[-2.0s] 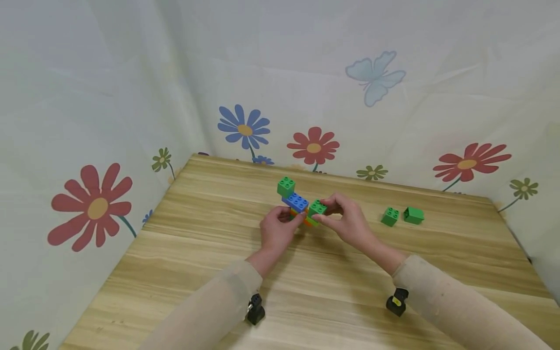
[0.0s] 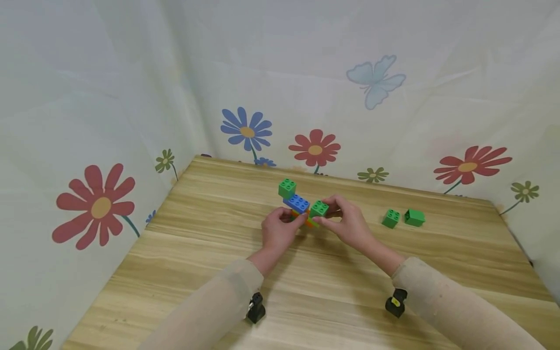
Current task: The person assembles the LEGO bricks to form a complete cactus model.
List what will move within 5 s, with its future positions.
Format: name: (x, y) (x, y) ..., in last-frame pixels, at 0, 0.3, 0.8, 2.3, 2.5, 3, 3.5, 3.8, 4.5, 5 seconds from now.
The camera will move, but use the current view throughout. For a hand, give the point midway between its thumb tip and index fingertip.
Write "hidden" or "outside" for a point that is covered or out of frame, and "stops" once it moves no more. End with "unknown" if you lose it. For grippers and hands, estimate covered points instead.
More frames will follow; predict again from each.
right hand: (312, 212) (312, 212) (311, 213) (315, 212) (318, 212) (334, 209) (363, 202) (372, 203) (378, 212) (377, 215)

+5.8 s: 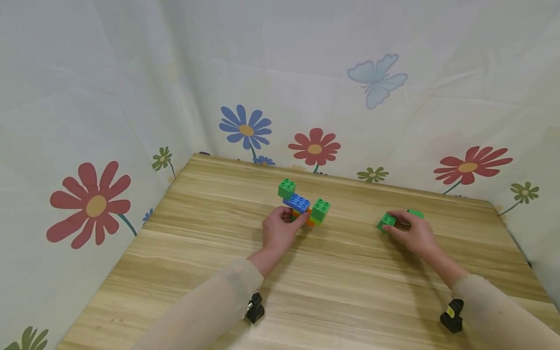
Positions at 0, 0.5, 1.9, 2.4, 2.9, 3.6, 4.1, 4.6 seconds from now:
green square LEGO brick: (387, 223) (379, 220) (319, 187) (308, 190) (306, 194) stops
right hand: (377, 218) (371, 213) (314, 184) (303, 186) (299, 190) stops

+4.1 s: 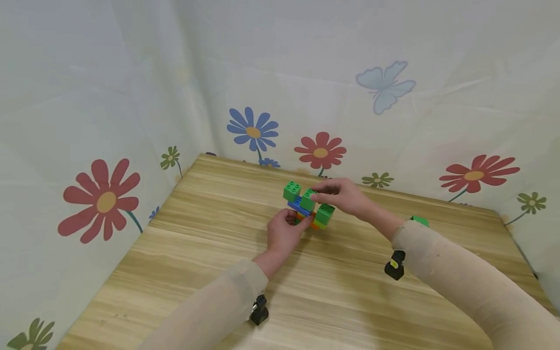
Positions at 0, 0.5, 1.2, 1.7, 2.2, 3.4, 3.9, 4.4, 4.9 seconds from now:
right hand: (306, 193) (305, 196) (305, 198) (305, 197) (309, 194) (378, 193) (398, 201) (408, 208) (408, 216)

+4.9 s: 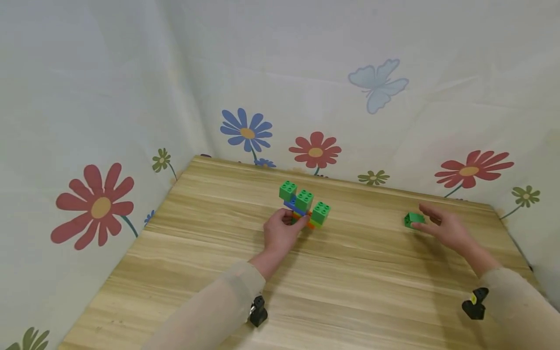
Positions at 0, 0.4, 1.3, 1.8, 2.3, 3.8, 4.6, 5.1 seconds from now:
green square LEGO brick: (414, 220) (414, 220) (382, 226) (367, 229) (367, 229) (377, 221) (376, 233) (371, 233)
right hand: (405, 213) (402, 216) (373, 220) (358, 225) (358, 226) (368, 220) (367, 231) (360, 229)

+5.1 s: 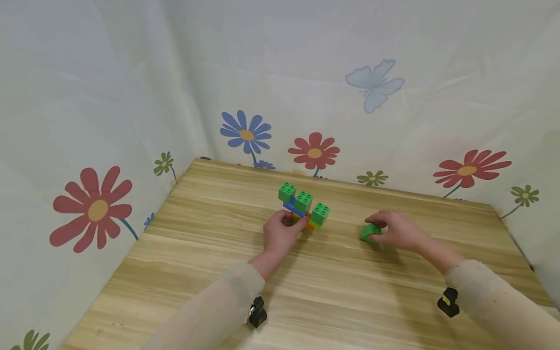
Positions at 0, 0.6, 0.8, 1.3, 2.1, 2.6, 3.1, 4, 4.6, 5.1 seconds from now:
green square LEGO brick: (370, 233) (367, 233) (367, 232) (367, 232) (366, 232) (362, 220) (349, 201) (318, 184) (309, 182) (307, 184)
right hand: (360, 229) (354, 229) (355, 227) (360, 224) (358, 227) (355, 215) (343, 198) (311, 183) (303, 179) (301, 181)

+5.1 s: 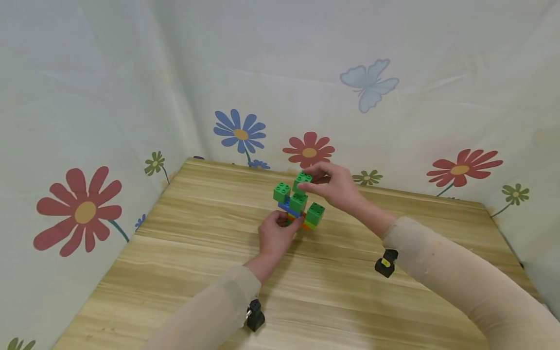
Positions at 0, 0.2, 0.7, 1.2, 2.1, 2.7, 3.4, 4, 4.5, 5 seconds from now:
left hand: (291, 217) (291, 217) (291, 217) (292, 216) (292, 216) (291, 216) (292, 216) (292, 218) (277, 214) (267, 198)
right hand: (296, 181) (296, 183) (296, 189) (296, 190) (295, 192) (294, 190) (312, 198) (318, 205) (321, 213) (321, 217)

